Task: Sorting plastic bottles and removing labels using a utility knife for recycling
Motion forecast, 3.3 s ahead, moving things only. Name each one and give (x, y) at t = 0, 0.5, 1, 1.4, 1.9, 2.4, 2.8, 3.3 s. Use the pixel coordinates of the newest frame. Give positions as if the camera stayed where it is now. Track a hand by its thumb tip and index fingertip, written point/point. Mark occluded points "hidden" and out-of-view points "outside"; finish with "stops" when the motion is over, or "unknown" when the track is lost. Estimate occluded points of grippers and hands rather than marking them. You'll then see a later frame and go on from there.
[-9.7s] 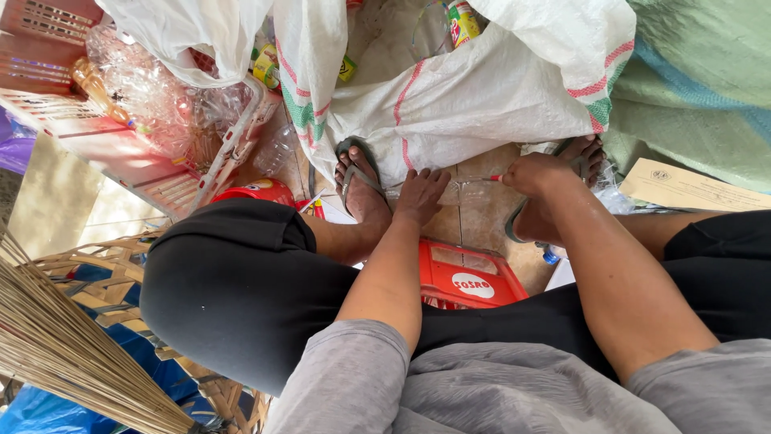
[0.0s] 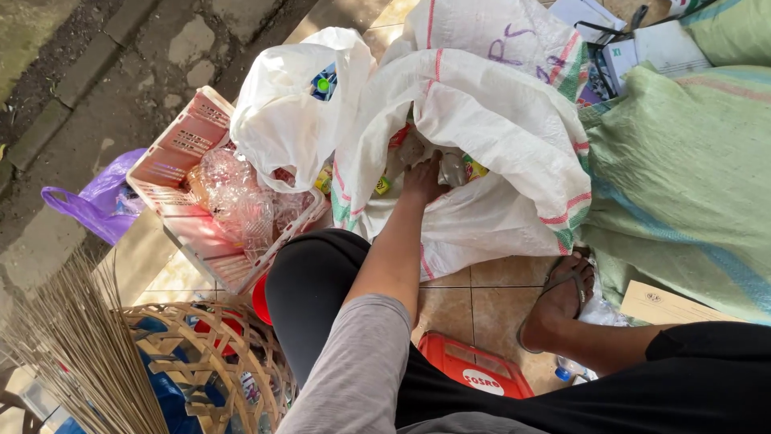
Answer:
red utility knife: hidden hidden outside (739, 267) (540, 262) (537, 273) (534, 290) (543, 280)
clear plastic bottle with red label: (399, 137) (399, 150) (413, 146) (404, 206) (485, 283) (448, 322) (442, 338) (437, 333)
yellow bottle cap: hidden hidden (391, 146) (414, 149) (515, 274) (513, 287) (505, 294) (506, 289)
left hand: (447, 188)/(439, 154) (398, 180)/(402, 156) (410, 139)/(398, 135) (425, 183)/(423, 149) (508, 293)/(498, 268) (503, 324)/(492, 303) (492, 336)/(461, 321) (491, 334)/(462, 315)

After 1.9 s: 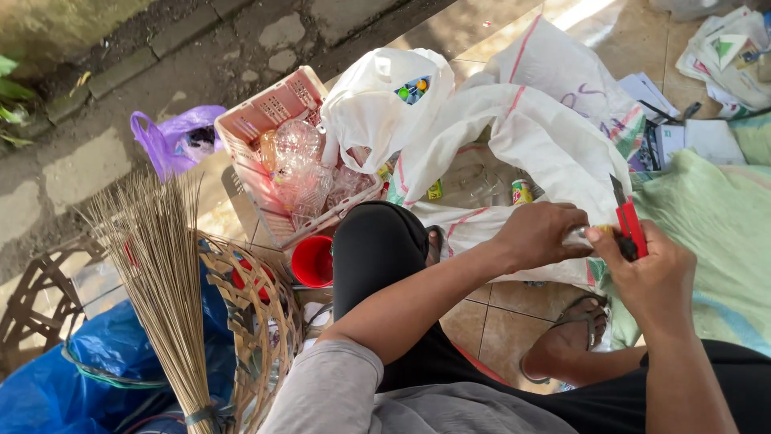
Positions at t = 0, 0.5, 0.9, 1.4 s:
red utility knife: (629, 223) (619, 235) (618, 244) (627, 238)
clear plastic bottle with red label: (569, 239) (525, 266) (527, 270) (521, 266)
left hand: (586, 250)/(580, 231) (577, 274)/(564, 262) (571, 276)/(541, 264) (571, 275)/(542, 261)
right hand: (589, 235)/(613, 238) (592, 250)/(598, 238) (584, 272)/(596, 236) (595, 263)/(599, 235)

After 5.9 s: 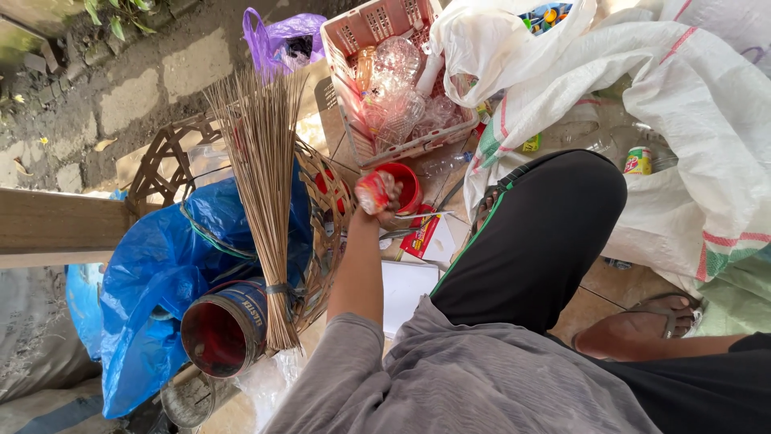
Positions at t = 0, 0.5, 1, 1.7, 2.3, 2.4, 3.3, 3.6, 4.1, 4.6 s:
clear plastic bottle with red label: (376, 192) (385, 204) (501, 83) outside outside outside outside outside outside outside
left hand: (393, 163)/(393, 188) (391, 179)/(394, 195) (501, 29)/(490, 33) outside outside outside outside outside outside outside

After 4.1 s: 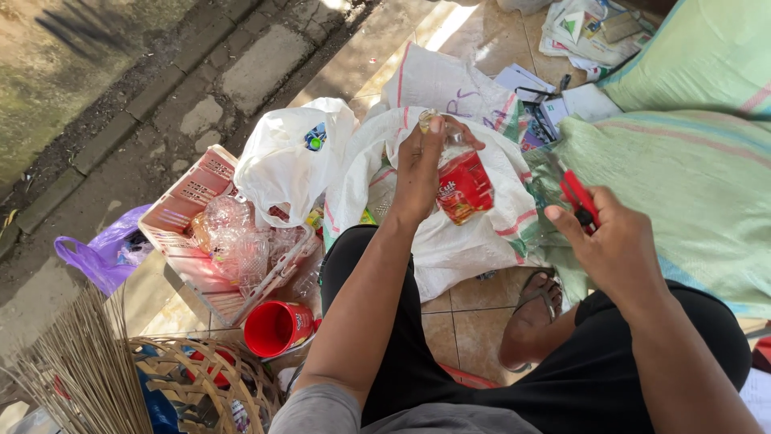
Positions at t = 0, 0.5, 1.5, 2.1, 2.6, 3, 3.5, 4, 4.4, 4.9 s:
red utility knife: (578, 197) (541, 212) (547, 202) (569, 205) (564, 194) (576, 189) (554, 224) (530, 211) (527, 243) (585, 192)
clear plastic bottle with red label: (459, 175) (484, 184) (496, 194) (498, 193) (502, 197) (501, 199) (484, 182) (481, 174) (467, 162) (499, 188)
left hand: (435, 121)/(462, 134) (448, 122)/(484, 139) (467, 126)/(505, 146) (469, 127)/(510, 148) (467, 131)/(511, 148) (464, 131)/(509, 146) (456, 128)/(488, 137) (476, 137)/(489, 134) (451, 122)/(462, 117) (464, 123)/(502, 142)
right hand: (551, 215)/(575, 204) (541, 224)/(553, 199) (544, 210)/(562, 194) (527, 214)/(546, 181) (537, 193)/(540, 195) (541, 197)/(541, 200) (550, 244)/(546, 219) (540, 231)/(549, 222) (540, 258)/(556, 264) (541, 209)/(562, 195)

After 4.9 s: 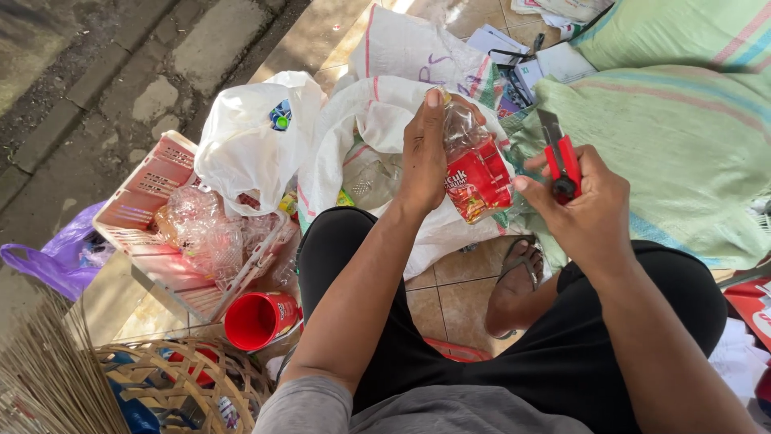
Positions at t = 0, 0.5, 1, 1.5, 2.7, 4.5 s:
red utility knife: (561, 163) (535, 156) (564, 144) (558, 141) (581, 152) (617, 218)
clear plastic bottle with red label: (472, 165) (481, 179) (478, 180) (477, 171) (488, 162) (580, 180)
left hand: (429, 97)/(472, 116) (462, 112)/(492, 126) (457, 111)/(497, 126) (443, 126)/(487, 127) (457, 134)/(481, 139) (300, 212)/(295, 197)
right hand: (518, 184)/(538, 168) (504, 166)/(529, 179) (519, 176)/(543, 184) (522, 174)/(544, 179) (535, 166)/(547, 167) (602, 176)/(594, 183)

